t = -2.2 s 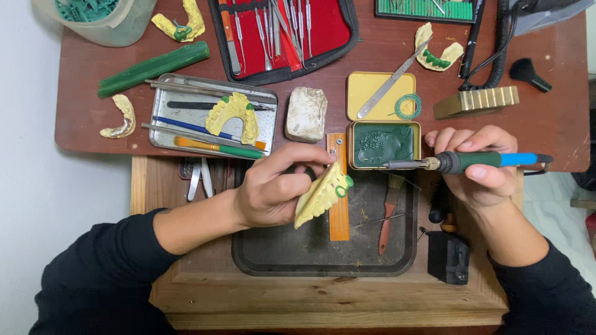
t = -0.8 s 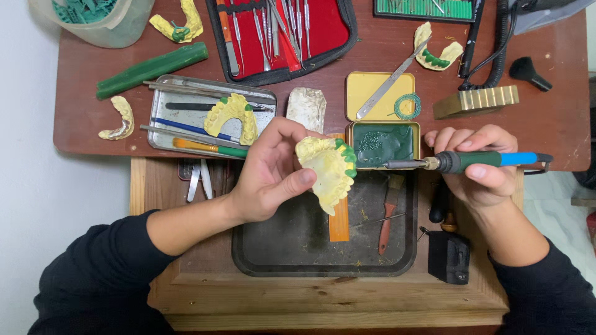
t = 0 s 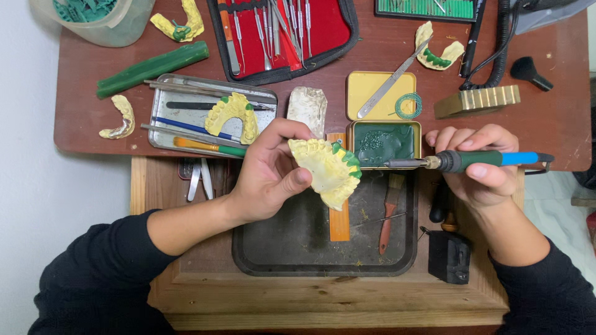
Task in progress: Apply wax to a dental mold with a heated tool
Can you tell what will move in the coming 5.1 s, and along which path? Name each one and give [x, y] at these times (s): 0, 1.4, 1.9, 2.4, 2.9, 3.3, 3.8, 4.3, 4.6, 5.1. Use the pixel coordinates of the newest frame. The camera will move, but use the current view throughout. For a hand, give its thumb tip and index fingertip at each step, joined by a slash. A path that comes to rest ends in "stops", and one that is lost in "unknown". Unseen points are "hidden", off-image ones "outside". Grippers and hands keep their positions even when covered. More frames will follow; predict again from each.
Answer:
yellow dental mold with green wax: [328, 170] [346, 178] [346, 177] [346, 177] [345, 174] [347, 177] [344, 172] stops
blue and green soldering iron: [468, 160] [472, 155] [470, 153] [470, 151] [471, 151] [471, 151] [475, 151] [459, 164] stops
left hand: [308, 174]/[310, 142] [338, 176]/[339, 155] [336, 173]/[337, 155] [336, 173]/[335, 154] [334, 170]/[338, 149] [335, 172]/[340, 152] [333, 167]/[338, 150] [327, 163]/[334, 143] stops
right hand: [473, 171]/[466, 150] [449, 147]/[458, 144] [446, 143]/[456, 143] [447, 140]/[457, 143] [446, 141]/[456, 142] [446, 140]/[456, 143] [453, 142]/[462, 142] [443, 175]/[449, 152] [436, 176]/[445, 152] [435, 177]/[442, 153]

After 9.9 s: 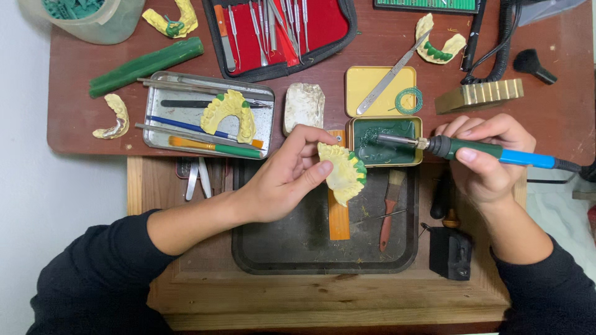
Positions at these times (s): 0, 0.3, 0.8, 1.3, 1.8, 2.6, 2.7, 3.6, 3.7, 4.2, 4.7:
blue and green soldering iron: [474, 152] [473, 151] [471, 148] [470, 145] [469, 145] [464, 162] stops
right hand: [461, 152]/[471, 138] [458, 148]/[466, 140] [449, 140]/[461, 140] [448, 135]/[461, 140] [448, 135]/[461, 140] [449, 173]/[451, 150] [451, 173]/[452, 150] [446, 173]/[449, 150] stops

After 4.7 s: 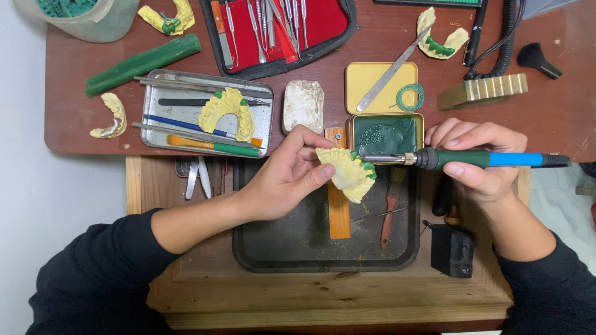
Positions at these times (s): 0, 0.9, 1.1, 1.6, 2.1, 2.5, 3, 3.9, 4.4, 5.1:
blue and green soldering iron: [466, 159] [465, 158] [466, 159] [463, 160] [464, 159] [464, 159] [465, 158] [465, 158] [467, 159] [478, 151]
left hand: [328, 169]/[330, 150] [328, 169]/[330, 150] [328, 169]/[331, 150] [329, 169]/[331, 150] [329, 169]/[331, 150] [328, 170]/[331, 149] [328, 169]/[331, 150] [328, 168]/[331, 149] [329, 168]/[331, 150] [320, 159]/[333, 146]
right hand: [448, 169]/[452, 148] [449, 170]/[453, 148] [450, 168]/[455, 147] [446, 170]/[450, 148] [448, 169]/[453, 147] [447, 169]/[452, 147] [449, 168]/[453, 147] [449, 168]/[454, 147] [450, 168]/[455, 147] [470, 158]/[471, 139]

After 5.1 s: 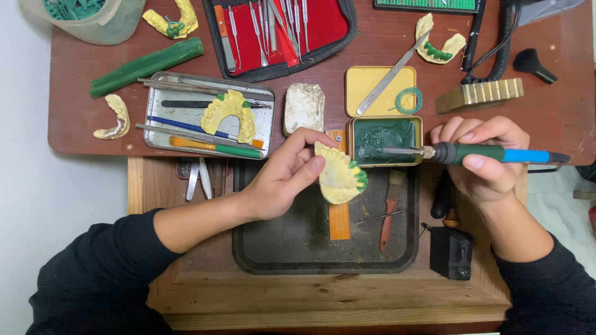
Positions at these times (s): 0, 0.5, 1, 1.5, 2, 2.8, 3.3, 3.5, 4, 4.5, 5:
yellow dental mold with green wax: [340, 174] [326, 179] [322, 181] [343, 188] [344, 192] [338, 195] [337, 195] [337, 194] [335, 194] [333, 196] [333, 183]
left hand: [321, 161]/[333, 147] [315, 155]/[339, 153] [313, 155]/[341, 151] [321, 191]/[338, 162] [329, 202]/[330, 184] [330, 211]/[336, 209] [335, 209]/[325, 200] [336, 213]/[318, 195] [335, 215]/[316, 196] [332, 215]/[323, 205] [337, 202]/[319, 162]
right hand: [468, 160]/[468, 141] [472, 153]/[471, 136] [473, 153]/[471, 136] [474, 151]/[472, 136] [476, 151]/[471, 136] [475, 152]/[471, 135] [474, 151]/[470, 136] [474, 151]/[470, 136] [475, 152]/[470, 136] [473, 153]/[470, 136] [465, 150]/[471, 139]

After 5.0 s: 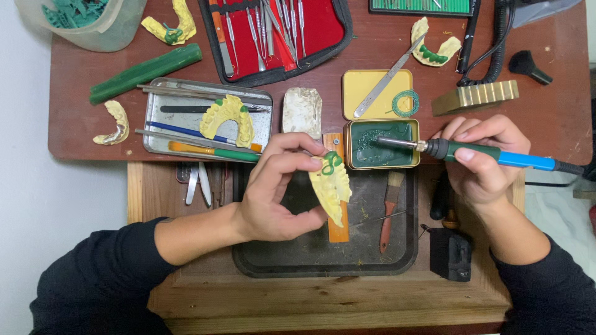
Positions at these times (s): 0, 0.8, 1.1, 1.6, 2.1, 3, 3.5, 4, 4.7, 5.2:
yellow dental mold with green wax: [331, 186] [343, 176] [344, 178] [343, 178] [343, 181] [341, 186] stops
blue and green soldering iron: [474, 154] [467, 149] [467, 148] [469, 148] [468, 147] [454, 167] stops
left hand: [335, 204]/[316, 165] [340, 202]/[335, 158] [340, 202]/[338, 158] [340, 205]/[331, 162] [340, 207]/[333, 160] [342, 205]/[327, 170] stops
right hand: [461, 152]/[467, 141] [446, 140]/[455, 140] [445, 138]/[454, 138] [447, 139]/[456, 139] [448, 138]/[455, 138] [433, 179]/[440, 154] stops

